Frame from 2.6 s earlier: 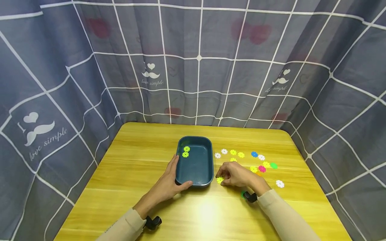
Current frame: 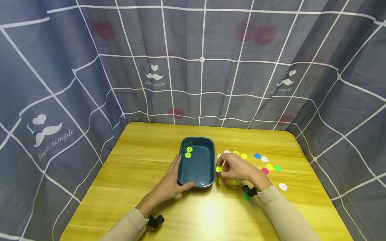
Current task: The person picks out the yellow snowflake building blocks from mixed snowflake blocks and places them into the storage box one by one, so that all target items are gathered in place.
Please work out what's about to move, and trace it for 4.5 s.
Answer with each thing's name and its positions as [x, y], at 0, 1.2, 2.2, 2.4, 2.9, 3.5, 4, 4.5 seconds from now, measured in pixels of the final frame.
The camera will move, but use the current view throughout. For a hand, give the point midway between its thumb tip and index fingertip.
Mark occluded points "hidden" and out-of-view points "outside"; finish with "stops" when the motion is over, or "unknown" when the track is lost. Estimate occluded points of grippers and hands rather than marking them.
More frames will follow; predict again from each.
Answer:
yellow snowflake block: [219, 169] [207, 159] [193, 155] [191, 156] [187, 156] [186, 159] stops
right hand: [219, 172] [205, 162] [191, 157] [190, 158] [185, 159] [184, 162] stops

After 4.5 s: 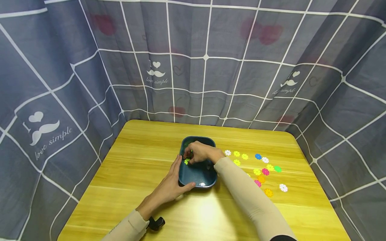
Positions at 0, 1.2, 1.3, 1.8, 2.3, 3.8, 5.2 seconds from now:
right hand: [185, 163] [189, 159] [190, 158] [196, 157] [203, 156] [225, 160] [235, 165]

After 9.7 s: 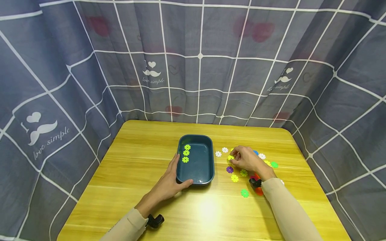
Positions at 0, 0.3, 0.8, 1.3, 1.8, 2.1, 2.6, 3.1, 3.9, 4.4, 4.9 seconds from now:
yellow snowflake block: [231, 157] [229, 157] [227, 157] [225, 157] [222, 156] [218, 157] [211, 157] [205, 158] [196, 159] [191, 159] [188, 160]
right hand: [231, 161] [229, 160] [227, 160] [224, 159] [221, 159] [217, 159] [210, 159] [203, 161] [194, 162] [189, 162] [187, 162]

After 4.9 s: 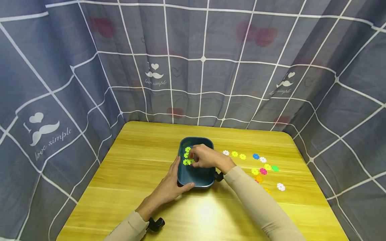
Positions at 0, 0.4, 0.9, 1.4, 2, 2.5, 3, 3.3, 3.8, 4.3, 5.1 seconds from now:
yellow snowflake block: [189, 162] [188, 164] [186, 166] stops
right hand: [188, 164] [185, 165] [184, 168] [183, 169] [183, 169] [183, 169] [183, 167] [184, 167] [186, 166] [189, 166] [197, 165]

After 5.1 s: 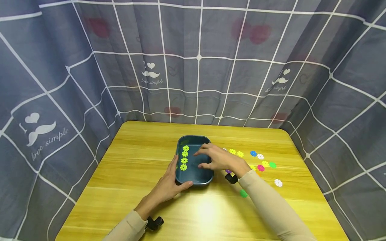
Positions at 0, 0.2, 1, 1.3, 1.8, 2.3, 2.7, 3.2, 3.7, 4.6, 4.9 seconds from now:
right hand: [195, 163] [199, 164] [213, 165] [219, 167] [230, 176] [232, 182] stops

